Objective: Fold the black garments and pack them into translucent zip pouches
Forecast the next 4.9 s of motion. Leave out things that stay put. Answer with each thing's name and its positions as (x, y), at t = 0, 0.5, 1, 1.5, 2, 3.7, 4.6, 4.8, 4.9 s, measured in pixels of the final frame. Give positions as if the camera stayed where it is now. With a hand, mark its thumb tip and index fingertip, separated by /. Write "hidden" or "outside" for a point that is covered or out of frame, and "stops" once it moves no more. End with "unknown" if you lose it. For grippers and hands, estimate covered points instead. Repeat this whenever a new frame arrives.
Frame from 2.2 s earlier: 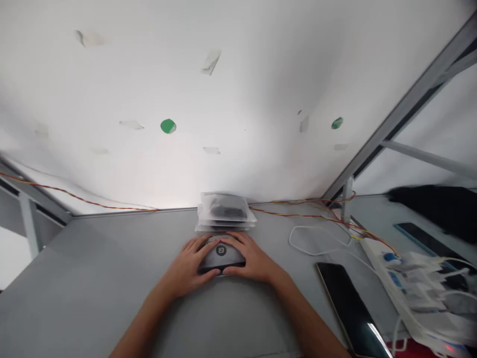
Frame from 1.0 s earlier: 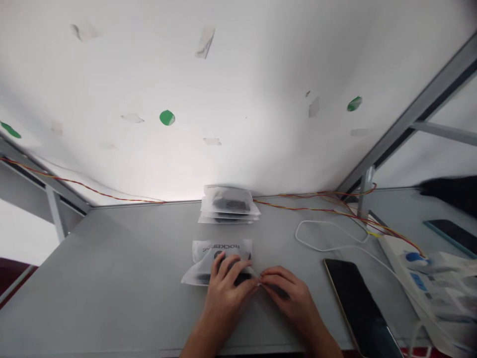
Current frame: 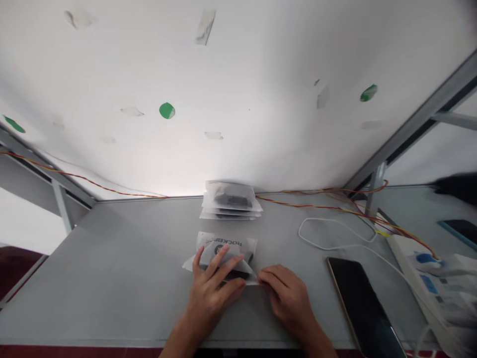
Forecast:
translucent Rockbros zip pouch: (225, 257) (218, 258) (221, 258) (221, 256) (224, 258) (250, 256) (242, 251) stops
black garment: (228, 265) (222, 265) (225, 265) (224, 264) (226, 264) (252, 264) (245, 257) stops
left hand: (238, 277)/(240, 283) (238, 279)/(241, 279) (233, 279)/(235, 278) (233, 275)/(232, 286) (237, 281)/(240, 286) (258, 279)/(266, 279) (260, 278)/(265, 277) stops
right hand: (265, 276)/(258, 282) (254, 282)/(243, 284) (257, 278)/(248, 279) (253, 277)/(248, 278) (347, 325)/(327, 280) (359, 311)/(348, 269) (274, 286)/(266, 280) (280, 279)/(267, 280) (281, 277)/(268, 280)

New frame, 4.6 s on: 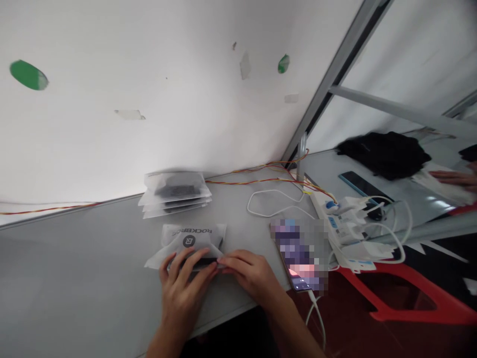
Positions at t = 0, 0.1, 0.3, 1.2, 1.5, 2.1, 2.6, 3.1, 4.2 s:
translucent Rockbros zip pouch: (191, 246) (190, 246) (189, 246) (190, 257) (192, 271) (195, 285) (194, 283) (189, 281) (191, 278)
black garment: (194, 252) (193, 252) (192, 253) (194, 264) (201, 276) (200, 288) (197, 287) (191, 285) (195, 285)
left hand: (211, 267)/(216, 265) (212, 265)/(215, 265) (211, 266)/(214, 266) (191, 273)/(196, 276) (189, 282)/(191, 285) (179, 293)/(180, 300) (167, 293)/(168, 299) (151, 297)/(152, 304) (164, 311)/(161, 297)
right hand: (224, 269)/(217, 267) (229, 261)/(218, 266) (229, 259)/(218, 266) (238, 259)/(227, 268) (245, 264)/(234, 275) (244, 266)/(237, 280) (239, 262)/(233, 271) (235, 259)/(229, 269) unknown

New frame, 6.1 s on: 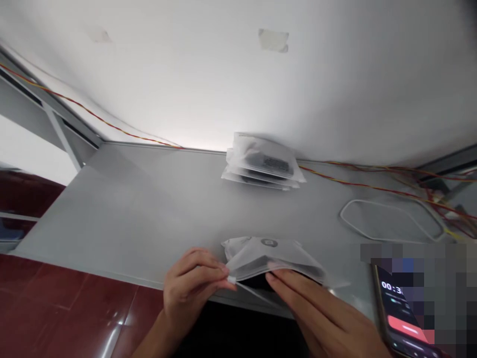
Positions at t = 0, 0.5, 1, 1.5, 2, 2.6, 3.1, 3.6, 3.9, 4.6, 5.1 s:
translucent Rockbros zip pouch: (272, 259) (271, 247) (280, 241) (281, 240) (280, 239) (279, 240) (281, 240) (277, 236) (259, 233) (265, 259) (255, 263)
black garment: (272, 273) (275, 262) (290, 249) (291, 247) (290, 244) (289, 243) (291, 245) (287, 243) (263, 244) (267, 258) (259, 262)
left hand: (235, 282)/(230, 277) (237, 279)/(245, 285) (252, 263)/(252, 266) (252, 265)/(254, 264) (251, 264)/(250, 264) (249, 268)/(250, 266) (258, 272)/(258, 269) (241, 264)/(244, 262) (226, 261)/(233, 265) (245, 264)/(235, 237) (233, 271)/(225, 230)
right hand: (298, 306)/(268, 283) (269, 292)/(265, 285) (273, 266)/(264, 264) (279, 262)/(272, 267) (278, 260)/(272, 265) (280, 261)/(272, 267) (282, 263)/(270, 270) (274, 259)/(266, 265) (287, 259)/(276, 243) (280, 257)/(280, 226) (286, 254)/(281, 227)

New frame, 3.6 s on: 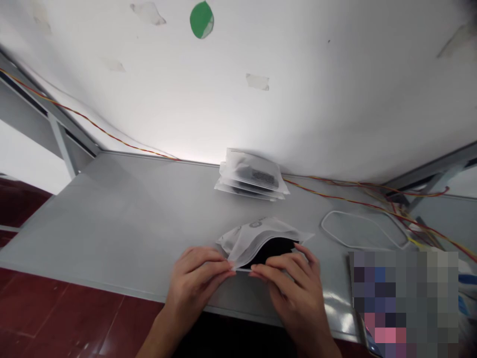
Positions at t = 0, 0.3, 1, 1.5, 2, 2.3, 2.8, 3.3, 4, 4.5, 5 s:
translucent Rockbros zip pouch: (262, 241) (247, 239) (258, 266) (247, 269) (239, 276) (229, 266) (202, 246) (204, 227) (188, 210) stops
black garment: (272, 249) (252, 251) (256, 265) (249, 270) (244, 273) (250, 268) (292, 253) (276, 254) (266, 263) (264, 255) (242, 264)
left hand: (231, 269)/(234, 267) (217, 267)/(223, 270) (236, 272)/(226, 246) (224, 279)/(217, 239) (221, 285)/(217, 234) (204, 263)/(195, 227) (177, 245)/(173, 225) (206, 250)/(216, 231) (258, 292)/(243, 287) (279, 283)/(251, 244) (222, 289)/(208, 253)
right hand: (261, 264)/(254, 269) (273, 265)/(264, 250) (268, 264)/(268, 235) (273, 260)/(269, 236) (251, 280)/(246, 242) (260, 270)/(253, 242) (309, 255)/(305, 235) (298, 271)/(298, 295) (294, 260)/(299, 234) (279, 280)/(273, 252) (255, 283)/(242, 262)

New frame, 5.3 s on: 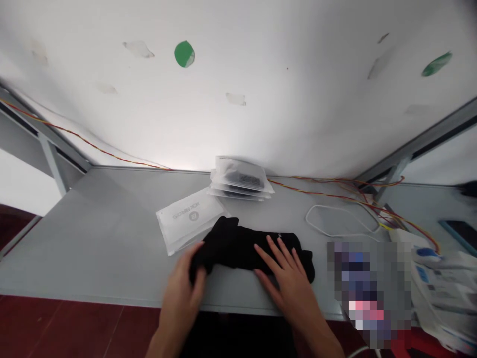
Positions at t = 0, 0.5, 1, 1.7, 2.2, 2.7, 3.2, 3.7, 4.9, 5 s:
black garment: (246, 249) (241, 246) (245, 276) (245, 272) (236, 261) (235, 258) (235, 258) (240, 259) (236, 269) (236, 269)
left hand: (199, 264)/(201, 243) (209, 270)/(217, 259) (215, 255)/(222, 240) (221, 263)/(224, 241) (217, 263)/(223, 236) (221, 254)/(220, 228) (221, 253)/(220, 227) (212, 226)/(203, 206) (196, 304)/(211, 270) (192, 316)/(208, 283)
right hand: (257, 270)/(254, 245) (282, 270)/(264, 255) (297, 274)/(284, 252) (292, 247)/(281, 227) (259, 263)/(259, 239) (257, 255)/(259, 231) (257, 253)/(259, 230) (278, 227)/(286, 213) (303, 297)/(292, 273) (300, 324)/(284, 290)

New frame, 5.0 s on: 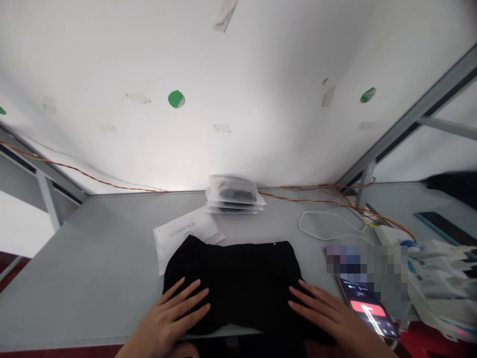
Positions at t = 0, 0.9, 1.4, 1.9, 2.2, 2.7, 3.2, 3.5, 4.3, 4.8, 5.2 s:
black garment: (238, 285) (243, 274) (238, 281) (241, 277) (234, 282) (236, 282) (239, 271) (236, 271) (240, 290) (239, 263) (236, 262)
left hand: (200, 346)/(213, 304) (199, 274)/(191, 286) (179, 291)/(199, 275) (181, 324)/(203, 327) (185, 317)/(212, 297) (206, 334)/(228, 319) (222, 278)/(206, 256) (217, 287)/(210, 261) (214, 333)/(230, 318) (219, 255)/(219, 264) (218, 262)/(224, 244)
right hand: (310, 337)/(289, 302) (296, 267)/(299, 263) (277, 268)/(271, 261) (260, 320)/(239, 293) (257, 326)/(243, 299) (264, 329)/(242, 314) (258, 294)/(277, 263) (254, 298)/(257, 281) (279, 329)/(260, 314) (256, 254)/(253, 250) (255, 253)/(252, 236)

